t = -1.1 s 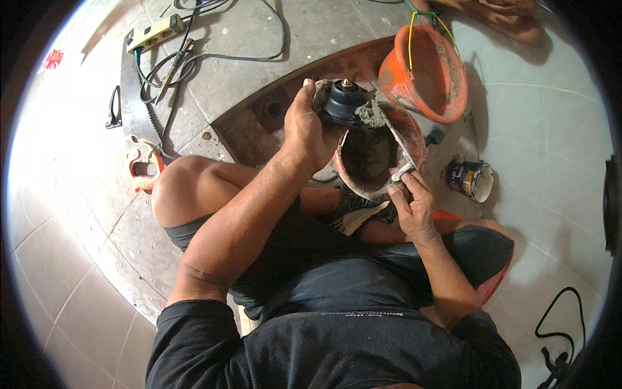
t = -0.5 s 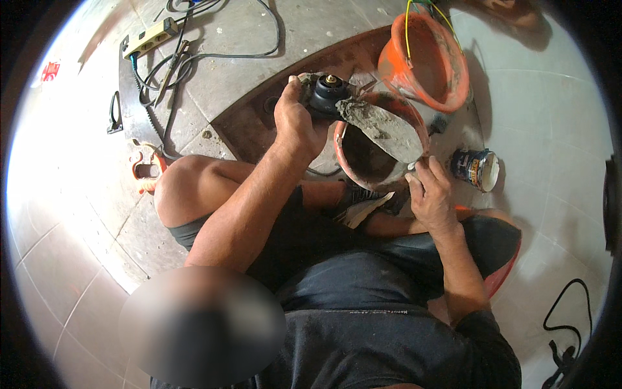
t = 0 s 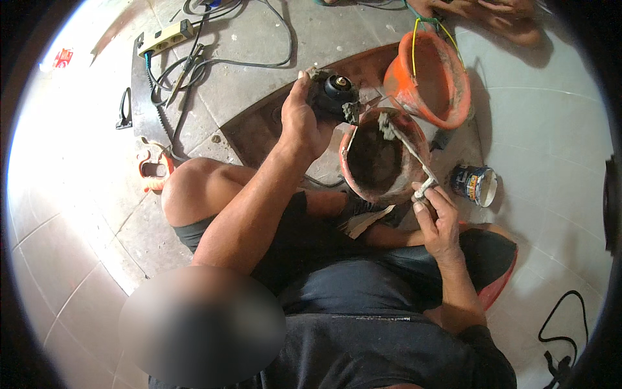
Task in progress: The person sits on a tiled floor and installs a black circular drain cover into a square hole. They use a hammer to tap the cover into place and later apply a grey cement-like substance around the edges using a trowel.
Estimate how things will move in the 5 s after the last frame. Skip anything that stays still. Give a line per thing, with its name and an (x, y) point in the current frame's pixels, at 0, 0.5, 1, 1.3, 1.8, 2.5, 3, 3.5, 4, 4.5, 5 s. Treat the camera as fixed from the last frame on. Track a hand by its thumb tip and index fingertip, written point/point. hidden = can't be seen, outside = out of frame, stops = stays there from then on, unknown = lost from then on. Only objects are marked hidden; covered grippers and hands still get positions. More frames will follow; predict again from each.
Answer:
black drain cover with brass tip: (334, 96) (341, 93) (350, 95) (348, 96) (349, 97) (342, 86) (270, 50) (246, 43) (250, 46) (252, 45) (282, 51)
metal trowel with wooden handle: (409, 151) (392, 156) (386, 155) (379, 158) (377, 160) (387, 155) (380, 141) (394, 156) stops
left hand: (303, 76)/(326, 72) (312, 73)/(329, 66) (314, 75)/(341, 73) (308, 76)/(334, 74) (311, 76)/(336, 75) (297, 66)/(325, 60) (218, 39)/(269, 20) (191, 41)/(228, 21) (202, 37)/(230, 21) (205, 36)/(234, 18) (242, 39)/(276, 26)
right hand: (418, 204)/(418, 189) (400, 181)/(405, 169) (396, 183)/(400, 173) (388, 186)/(394, 180) (387, 191)/(392, 184) (395, 197)/(396, 191) (369, 163)/(367, 151) (311, 130)/(315, 117) (326, 135)/(326, 127) (321, 144)/(321, 135) (397, 144)/(394, 137)

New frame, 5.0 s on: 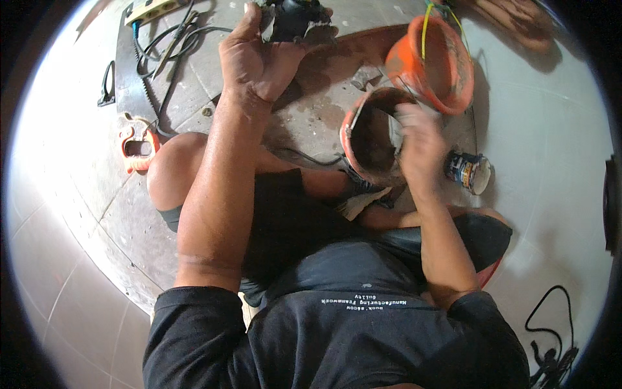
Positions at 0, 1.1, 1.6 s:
black drain cover with brass tip: (294, 17) (347, 99) (352, 104)
metal trowel with wooden handle: (396, 136) (378, 147) (376, 146)
left hand: (250, 0)/outside (317, 54)/(355, 65) (329, 59)/(359, 72)
right hand: (403, 126)/(401, 118) (395, 166)/(395, 168) (393, 163)/(395, 164)

